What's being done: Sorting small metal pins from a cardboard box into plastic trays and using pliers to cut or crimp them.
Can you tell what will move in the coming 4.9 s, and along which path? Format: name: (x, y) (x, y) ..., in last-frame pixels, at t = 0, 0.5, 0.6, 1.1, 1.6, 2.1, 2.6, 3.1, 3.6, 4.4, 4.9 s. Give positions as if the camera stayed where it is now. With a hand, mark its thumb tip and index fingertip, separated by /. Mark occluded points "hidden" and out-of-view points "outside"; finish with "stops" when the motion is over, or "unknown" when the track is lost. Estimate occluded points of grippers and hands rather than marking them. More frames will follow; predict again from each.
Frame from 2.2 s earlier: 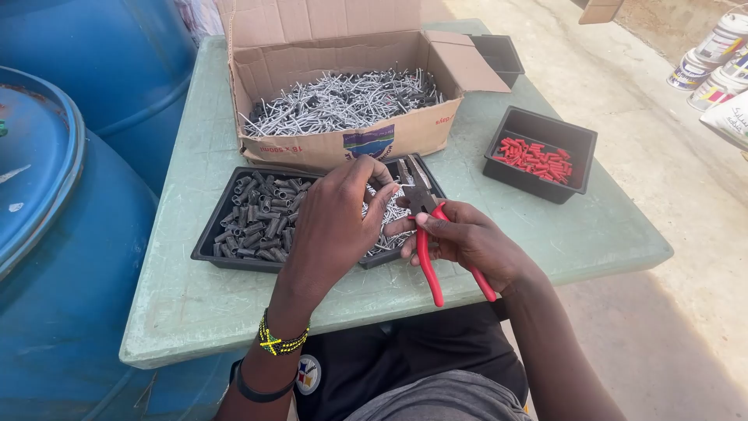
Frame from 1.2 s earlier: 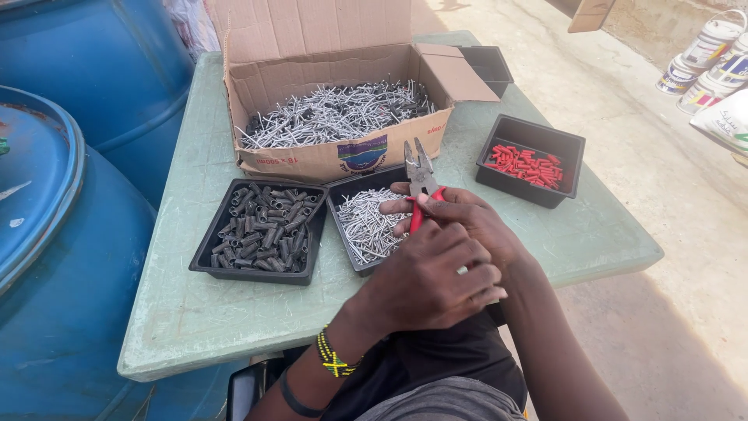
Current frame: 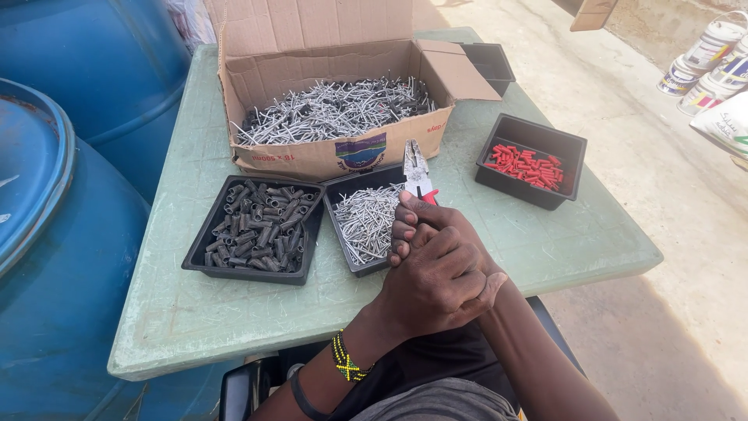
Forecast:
red-handled pliers: (421, 191) (429, 191) (439, 191) (438, 203) (451, 200) (441, 187) (423, 202) stops
left hand: (493, 272)/(466, 289) (525, 300)/(473, 307) (533, 320)/(483, 314) (562, 388)/(490, 339) (577, 354)/(497, 342) (473, 236)/(459, 236) (402, 180)/(403, 172) (412, 185)/(406, 187) (402, 182)/(396, 190) stops
right hand: (404, 192)/(408, 220) (410, 193)/(423, 224) (419, 196)/(429, 229) (412, 207)/(442, 243) (420, 199)/(448, 243) (426, 190)/(439, 211) (392, 206)/(378, 242) (411, 209)/(406, 256) (402, 203)/(383, 234) (396, 203)/(406, 255) (396, 211)/(408, 241)

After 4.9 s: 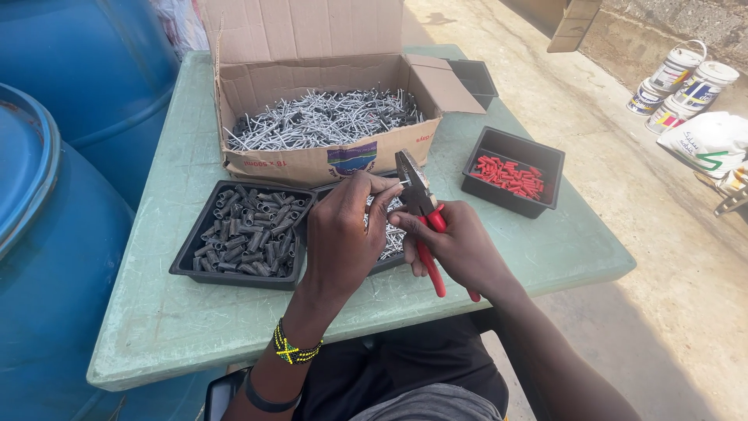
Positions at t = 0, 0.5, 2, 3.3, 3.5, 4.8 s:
red-handled pliers: (422, 207) (418, 202) (421, 206) (401, 193) (400, 193) (450, 195)
small metal pin: (404, 182) (400, 179) (399, 183) (377, 174) (374, 171) hidden
left hand: (397, 186)/(389, 195) (391, 181)/(383, 191) (390, 182)/(385, 194) (369, 170)/(368, 182) (364, 167)/(365, 181) (318, 105)/(328, 112)
right hand: (392, 216)/(403, 245) (396, 207)/(402, 235) (400, 211)/(413, 242) (378, 200)/(386, 224) (372, 198)/(371, 213) (447, 193)/(413, 196)

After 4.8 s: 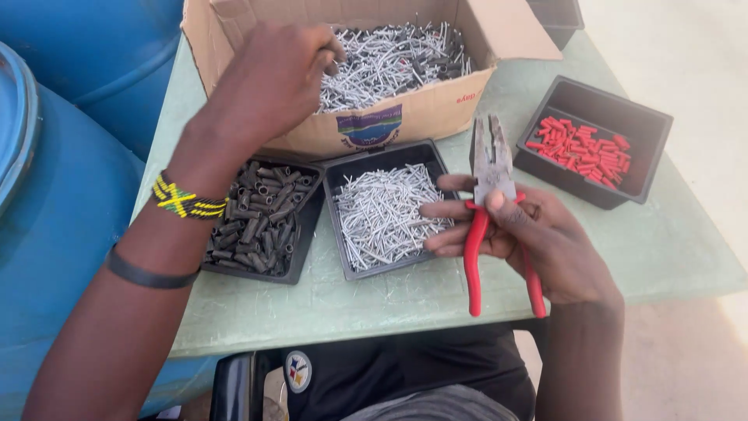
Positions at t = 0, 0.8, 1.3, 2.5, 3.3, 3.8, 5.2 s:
red-handled pliers: (494, 193) (509, 204) (504, 196) (418, 187) (426, 197) (443, 185) (448, 197)
small metal pin: hidden hidden (391, 28) hidden hidden (411, 153) (383, 169)
left hand: (327, 54)/(342, 62) (361, 22)/(361, 29) (387, 16)/(382, 21) (492, 333)/(488, 319) (554, 356)/(511, 335) (396, 163)/(390, 129) (375, 153)/(377, 179)
right hand: (490, 196)/(445, 186) (509, 201)/(469, 199) (497, 204)/(461, 184) (415, 180)/(369, 196) (415, 187)/(427, 214) (410, 198)/(406, 218) (463, 195)/(387, 225)

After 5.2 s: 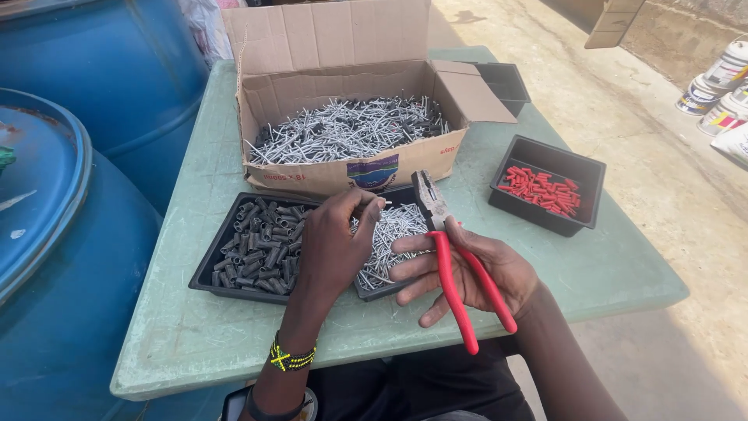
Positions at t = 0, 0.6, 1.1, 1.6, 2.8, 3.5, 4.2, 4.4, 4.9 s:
red-handled pliers: (437, 222) (485, 245) (481, 242) (480, 242) (449, 249) (426, 266) (452, 230) (432, 219) (423, 223)
small metal pin: hidden hidden hidden hidden (416, 195) (407, 220) hidden hidden hidden
left hand: (379, 191)/(379, 212) (364, 89)/(376, 96) (403, 100)/(415, 103) (408, 94)/(407, 104) (408, 206)/(408, 199) (403, 226)/(394, 237) (529, 322)/(491, 312) (527, 357)/(502, 342) (530, 367)/(504, 343)
right hand: (449, 220)/(390, 248) (487, 244)/(438, 268) (478, 244)/(438, 258) (476, 244)/(439, 261) (443, 275)/(422, 245) (414, 288)/(405, 285) (445, 247)/(417, 227) (424, 228)/(399, 221) (416, 226)/(397, 244)

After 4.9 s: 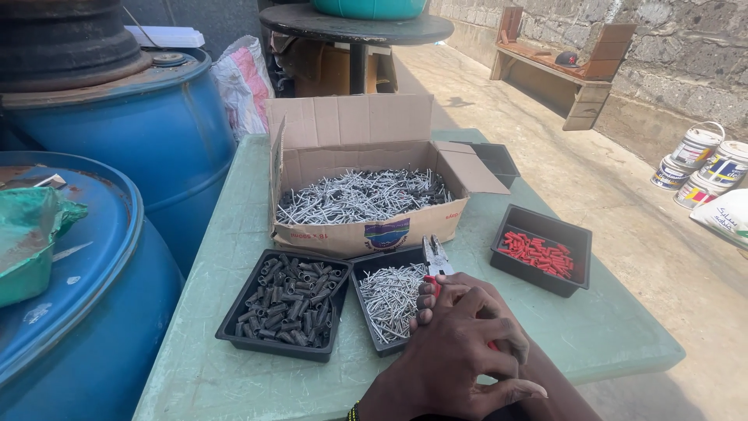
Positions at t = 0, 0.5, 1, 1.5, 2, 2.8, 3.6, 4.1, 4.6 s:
red-handled pliers: (441, 271) (430, 263) (419, 260) (413, 263) (436, 265) (441, 263) (446, 264) (457, 255) (509, 244)
left hand: (544, 397)/(519, 379) (529, 353)/(499, 338) (522, 332)/(490, 331) (529, 335)/(501, 332) (536, 351)/(529, 326) (408, 244)/(409, 254) (401, 256)/(412, 274) (408, 251)/(421, 256) (376, 248)/(391, 235)
right hand: (432, 276)/(416, 292) (418, 266)/(431, 284) (410, 264)/(423, 281) (440, 304)/(408, 274) (435, 290)/(414, 286) (431, 272)/(417, 284) (450, 284)/(446, 291) (458, 269)/(436, 274) (515, 254)/(480, 240)

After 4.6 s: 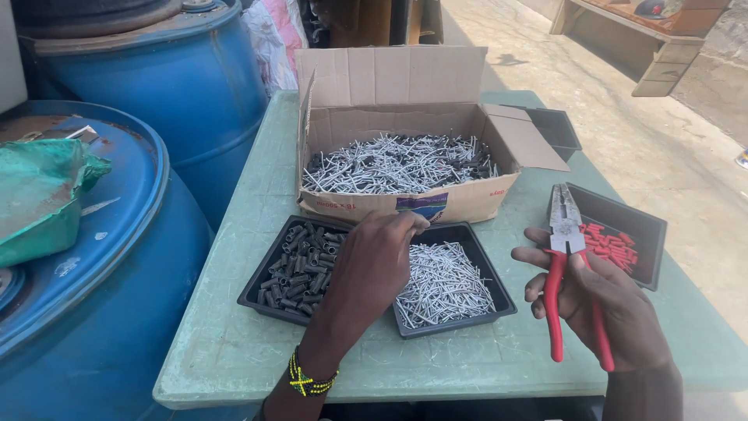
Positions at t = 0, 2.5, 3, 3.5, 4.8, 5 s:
red-handled pliers: (568, 243) hidden hidden hidden (509, 311) (500, 311)
bent metal pin: hidden (381, 156) (377, 120) (403, 110) (455, 250) (466, 260)
left hand: (407, 232)/(425, 219) (381, 155)/(376, 148) (382, 123)/(383, 112) (410, 109)/(407, 107) (422, 231)/(417, 226) (440, 240)/(434, 240)

